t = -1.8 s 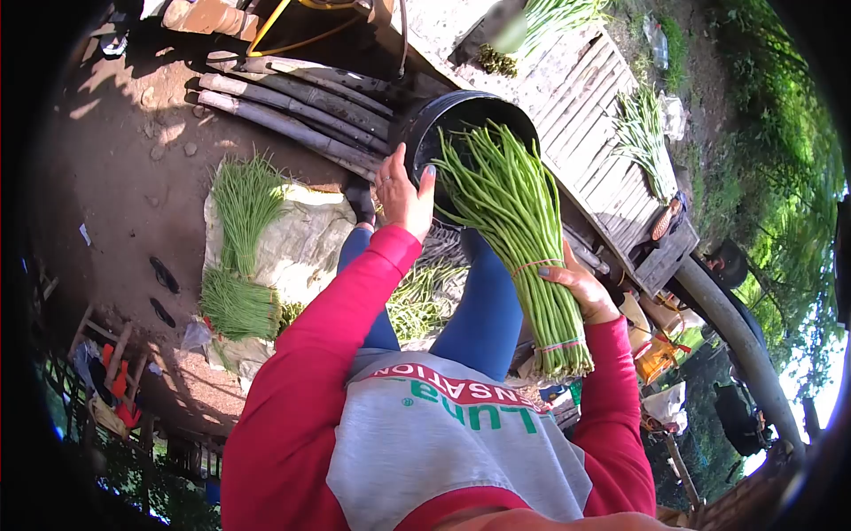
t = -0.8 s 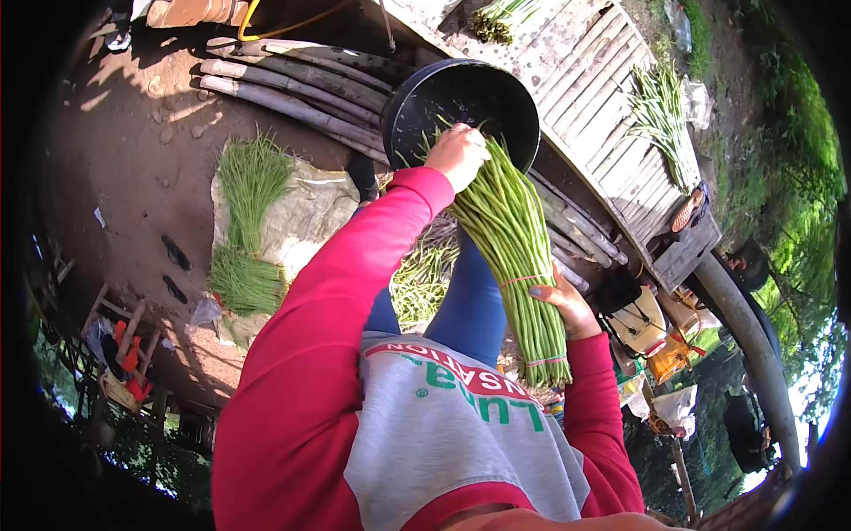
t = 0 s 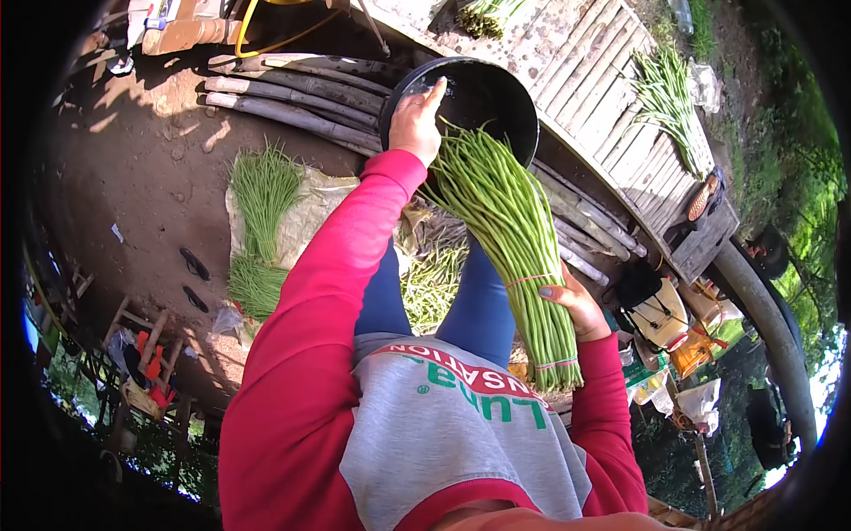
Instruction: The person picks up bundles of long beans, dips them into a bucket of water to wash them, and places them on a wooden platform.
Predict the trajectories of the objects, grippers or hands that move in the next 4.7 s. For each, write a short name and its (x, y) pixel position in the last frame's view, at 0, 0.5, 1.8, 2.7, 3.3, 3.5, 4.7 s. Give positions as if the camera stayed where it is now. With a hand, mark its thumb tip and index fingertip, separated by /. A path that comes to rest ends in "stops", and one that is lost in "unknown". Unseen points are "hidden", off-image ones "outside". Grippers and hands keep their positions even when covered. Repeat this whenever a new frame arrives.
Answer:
long bean bundle with pink bands: (517, 250) (518, 246) (606, 1) (575, 13) stops
long bean bundle with blue and orange bands: (672, 109) (672, 109) (672, 109) (660, 112) (659, 111) (648, 122) (479, 247)
left hand: (435, 117)/(445, 99) (479, 162)/(476, 159) (399, 106)/(399, 78) (387, 101)/(372, 90) (392, 99)/(378, 89) (387, 102)/(372, 88) (482, 216)/(483, 202)
right hand: (548, 290)/(538, 252) (537, 295)/(535, 252) (600, 5)/(603, 9) (682, 158)/(700, 141) (666, 158)/(682, 152) (642, 167)/(656, 158) (486, 262)/(472, 246)

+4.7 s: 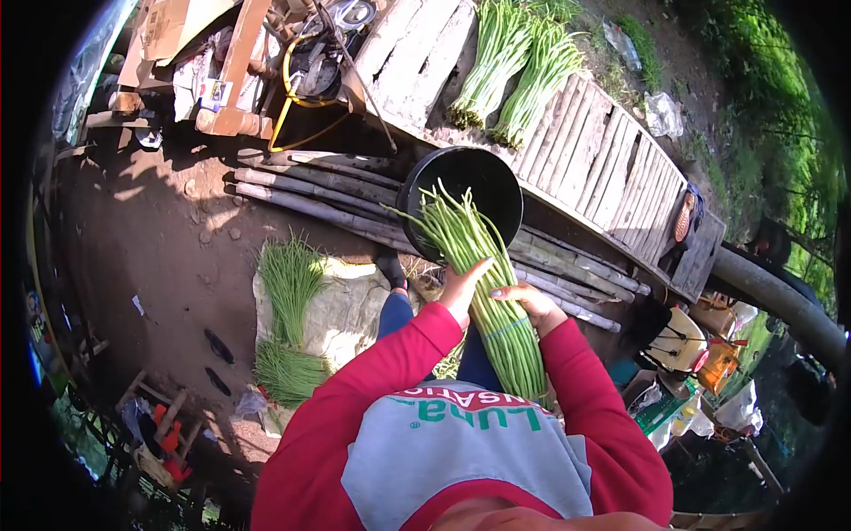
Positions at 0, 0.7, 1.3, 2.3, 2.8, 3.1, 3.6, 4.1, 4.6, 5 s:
long bean bundle with blue and orange bands: (489, 292) (470, 214) (452, 210) (476, 225) (472, 239) (463, 264) (467, 258) (481, 261) (488, 254) (486, 262)
left hand: (487, 263)/(486, 255) (453, 198)/(468, 203) (437, 196)/(453, 199) (480, 229)/(500, 235) (455, 215)/(469, 218) (453, 229)/(460, 226) (453, 218)/(453, 219) (416, 180)/(431, 200) (476, 230)/(451, 219) (480, 256)/(435, 230)
right hand: (495, 295)/(483, 290) (456, 192)/(452, 202) (440, 191)/(442, 201) (487, 222)/(487, 216) (473, 238)/(477, 226) (468, 287)/(480, 253) (469, 225)/(468, 225) (510, 218)/(496, 220) (488, 230)/(483, 225) (505, 222)/(483, 232)

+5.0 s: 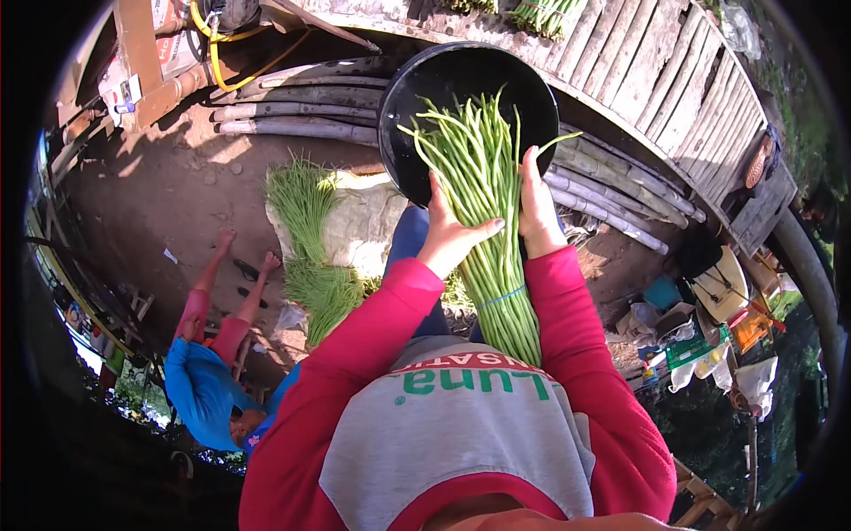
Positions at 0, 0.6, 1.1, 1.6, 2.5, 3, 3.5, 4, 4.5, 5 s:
long bean bundle with blue and orange bands: (489, 239) (490, 241) (492, 242) (485, 251) (496, 246) (498, 249) (497, 247) (494, 246) (470, 243) (466, 251)
left hand: (490, 210)/(429, 167) (471, 177)/(443, 161) (463, 183)/(451, 167) (450, 183)/(455, 167) (453, 196)/(444, 166) (464, 200)/(460, 180) (467, 158)/(462, 177) (455, 139)/(453, 157) (469, 134)/(467, 125) (486, 167)/(419, 149)
right hand: (533, 151)/(503, 158) (499, 175)/(497, 158) (516, 164)/(509, 152) (490, 209)/(506, 165) (500, 219)/(506, 168) (505, 221)/(510, 168) (504, 219)/(508, 170) (499, 218)/(503, 169) (452, 248)/(484, 181) (450, 249)/(481, 186)

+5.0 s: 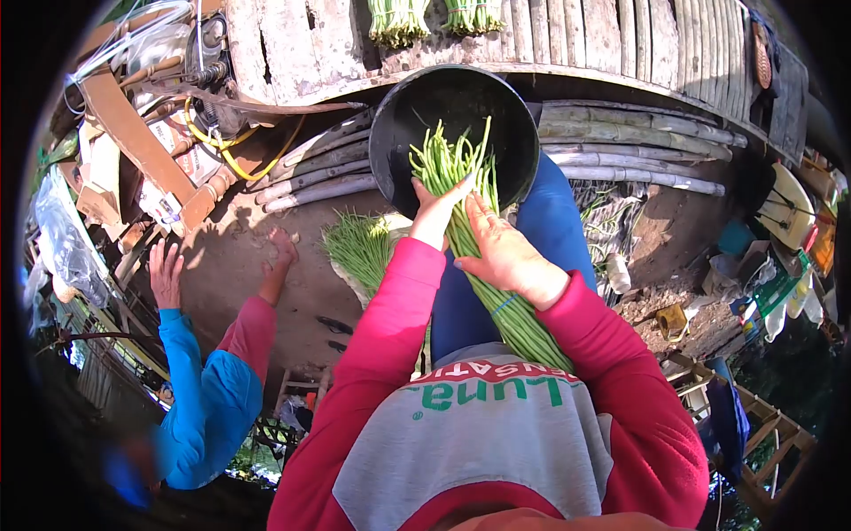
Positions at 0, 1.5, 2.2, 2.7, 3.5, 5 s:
long bean bundle with blue and orange bands: (481, 259) (509, 242) (512, 238) (505, 239) (508, 267) (414, 232)
left hand: (469, 178)/(418, 181) (383, 186)/(418, 185) (468, 149)/(459, 159) (395, 114)/(429, 125) (400, 152)/(361, 130) (390, 169)/(369, 149)
right hand: (463, 261)/(473, 196) (534, 311)/(558, 238) (528, 310)/(544, 242) (529, 311)/(548, 243) (548, 324)/(556, 239) (487, 223)/(476, 194)

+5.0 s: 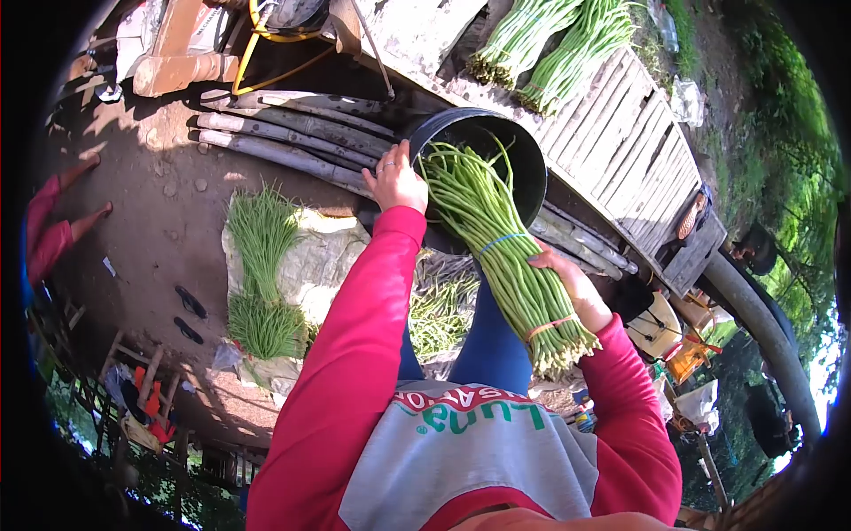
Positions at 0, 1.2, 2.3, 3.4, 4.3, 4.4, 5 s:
long bean bundle with blue and orange bands: (503, 246) (505, 266) (746, 214) (608, 83) stops
long bean bundle with orange bands: (262, 242) (262, 242) (262, 242) (262, 242) (262, 246) (264, 247) (280, 269)
left hand: (408, 171)/(404, 142) (412, 173)/(404, 142) (405, 170)/(401, 143) (416, 170)/(392, 140) (275, 264)/(248, 268) (276, 265)/(249, 265) (276, 278)/(279, 274)
right hand: (532, 262)/(511, 236) (563, 279)/(514, 280) (775, 273)/(748, 244) (447, 113)/(448, 92) (418, 134)/(430, 109) (423, 132)/(436, 107) (426, 116)/(429, 105)

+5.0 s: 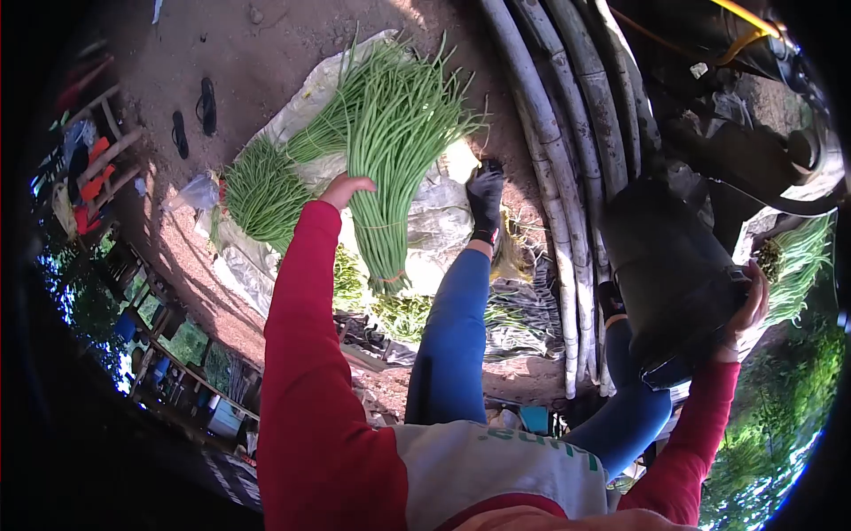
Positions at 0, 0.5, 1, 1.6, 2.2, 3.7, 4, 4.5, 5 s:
long bean bundle with orange bands: (386, 179) (619, 427) (665, 516) (695, 470) (694, 454) (690, 436) (678, 419) (661, 408) (657, 405)
left hand: (370, 186)/(373, 180) (579, 427)/(601, 378) (670, 484)/(667, 479) (713, 406)/(709, 394) (692, 380)/(670, 363) (694, 384)/(692, 379) (698, 398)/(698, 378) (709, 324)/(703, 318) (693, 382)/(683, 326)
right hand: (759, 282)/(754, 262) (651, 463)/(623, 374) outside/(648, 505) (673, 511)/(693, 452) (705, 469)/(688, 456) (676, 470)/(667, 433) (698, 367)/(689, 349) (691, 375)/(686, 358) (694, 359)/(675, 343)

